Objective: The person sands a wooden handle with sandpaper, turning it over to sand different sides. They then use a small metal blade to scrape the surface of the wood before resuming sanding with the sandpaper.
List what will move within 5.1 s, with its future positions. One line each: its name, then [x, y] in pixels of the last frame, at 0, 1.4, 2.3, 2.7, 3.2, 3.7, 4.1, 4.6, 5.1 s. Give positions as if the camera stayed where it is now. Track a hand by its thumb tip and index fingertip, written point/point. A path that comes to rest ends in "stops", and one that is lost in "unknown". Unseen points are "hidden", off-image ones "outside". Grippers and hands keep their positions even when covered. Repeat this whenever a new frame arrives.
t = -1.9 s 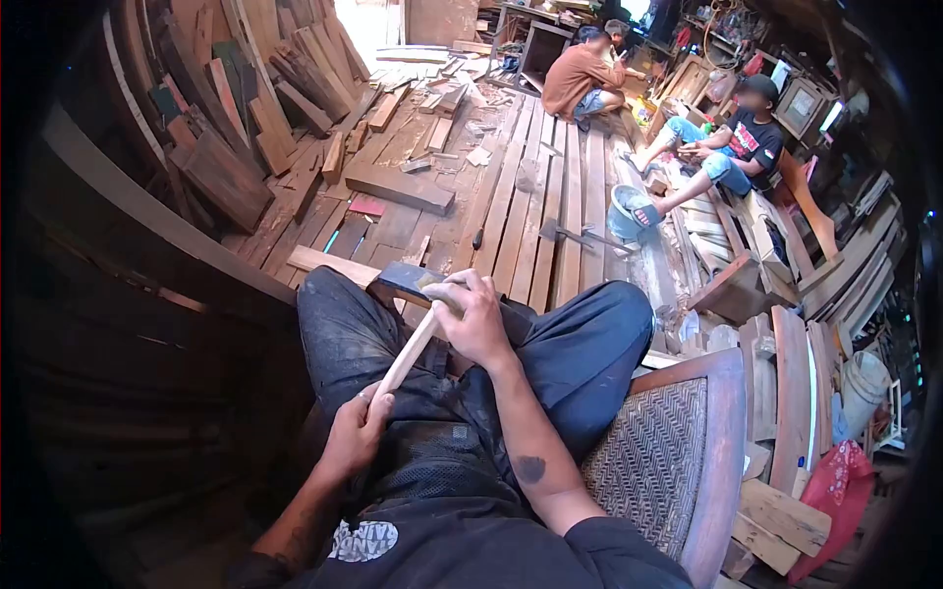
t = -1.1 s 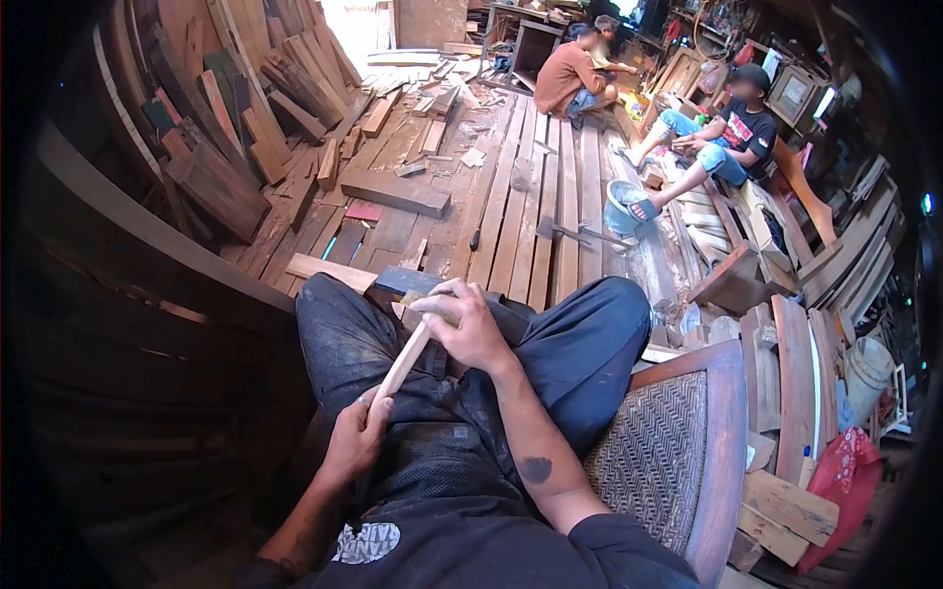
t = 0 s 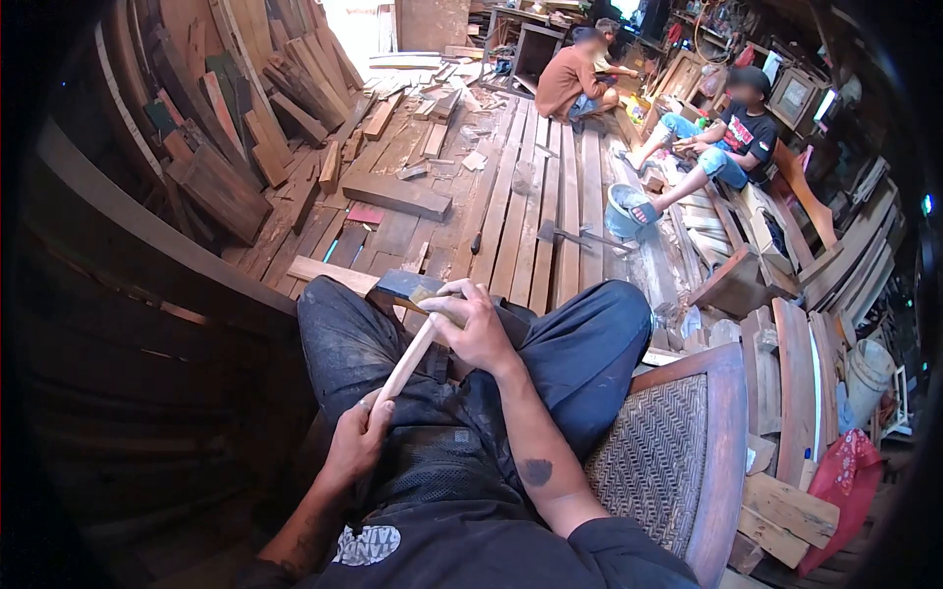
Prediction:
folded sandpaper piece: [429, 300] [437, 299] [435, 296] [439, 285] [450, 291] [432, 293] [440, 285] [440, 295] [435, 298]

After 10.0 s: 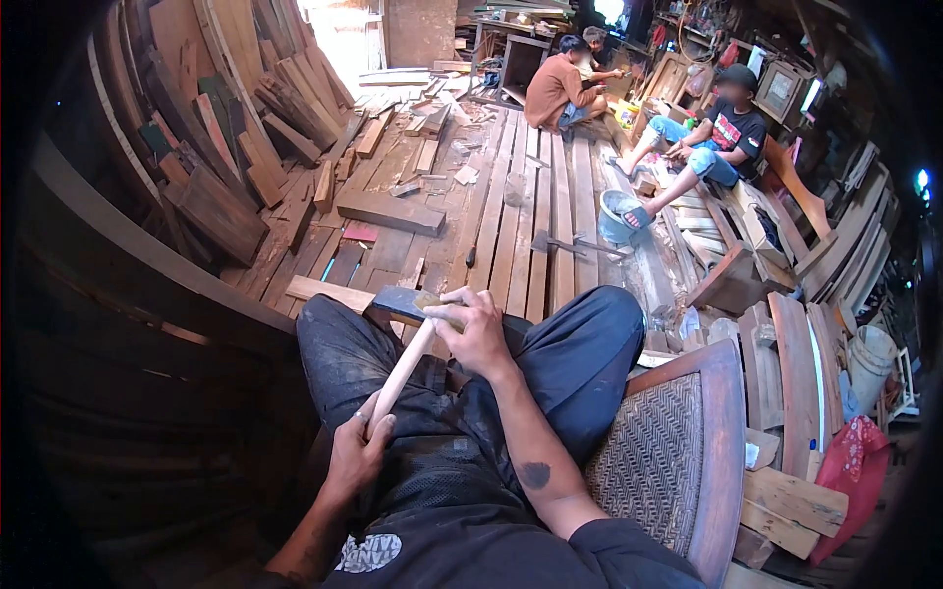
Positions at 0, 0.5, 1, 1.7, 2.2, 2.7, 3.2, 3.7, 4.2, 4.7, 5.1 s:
folded sandpaper piece: [430, 305] [435, 300] [419, 313] [429, 304] [414, 318] [421, 313] [425, 307] [417, 314] [415, 318] [428, 304] [418, 314]

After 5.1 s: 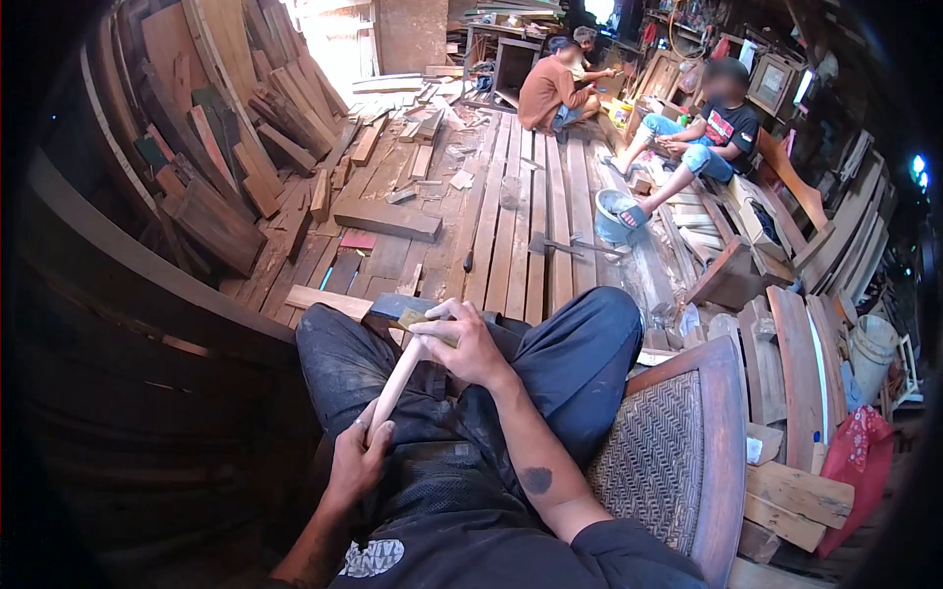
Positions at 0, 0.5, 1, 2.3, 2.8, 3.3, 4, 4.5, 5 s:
folded sandpaper piece: [415, 321] [427, 308] [431, 306] [424, 312] [426, 313] [415, 329] [425, 310] [413, 328] [413, 328]
left hand: [390, 426]/[383, 399] [389, 425]/[382, 398] [390, 426]/[383, 400] [384, 421]/[389, 407] [383, 419]/[398, 426] [383, 419]/[398, 427] [385, 420]/[396, 419] stops
right hand: [427, 339]/[417, 327] [431, 325]/[421, 311] [431, 321]/[423, 307] [429, 330]/[419, 321] [433, 333]/[420, 322] [428, 343]/[417, 334] [430, 329]/[421, 316] [424, 346]/[412, 335] [424, 345]/[411, 333]

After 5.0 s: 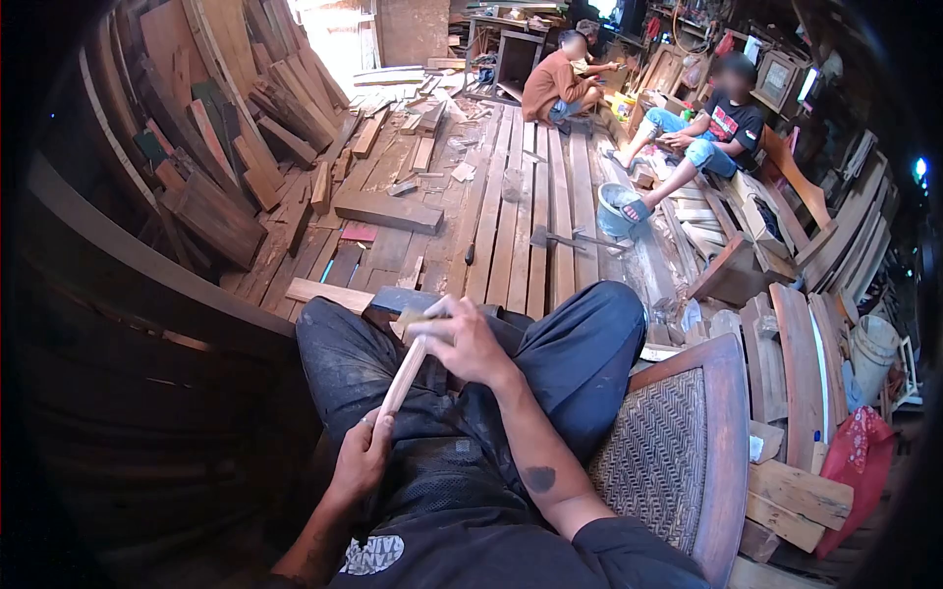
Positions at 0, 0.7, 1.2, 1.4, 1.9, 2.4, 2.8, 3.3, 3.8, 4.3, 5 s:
folded sandpaper piece: [414, 322] [420, 314] [413, 322] [428, 306] [426, 304] [409, 326] [425, 303] [415, 315] [405, 334] [426, 303] [401, 332]
right hand: [425, 339]/[412, 328] [430, 334]/[419, 321] [428, 338]/[419, 325] [432, 327]/[424, 311] [429, 323]/[422, 311] [423, 344]/[413, 334] [429, 323]/[422, 312] [426, 335]/[414, 324] [422, 346]/[413, 336] [428, 325]/[421, 311] [418, 342]/[408, 331]

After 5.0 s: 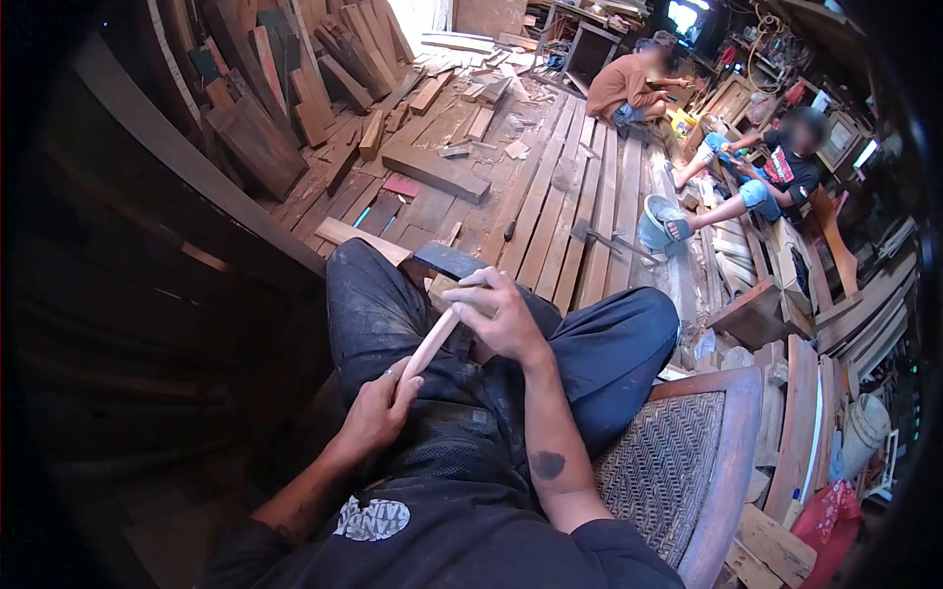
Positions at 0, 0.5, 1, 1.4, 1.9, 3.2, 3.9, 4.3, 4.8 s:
folded sandpaper piece: [445, 290] [472, 273] [467, 270] [468, 267] [479, 267] [482, 268] [466, 272] [484, 270] [459, 275]
right hand: [461, 304]/[452, 290] [474, 292]/[469, 276] [470, 289]/[462, 272] [474, 289]/[467, 273] [474, 278]/[469, 261] [476, 280]/[470, 263] [471, 293]/[463, 277] [483, 284]/[476, 266] [471, 295]/[461, 278]

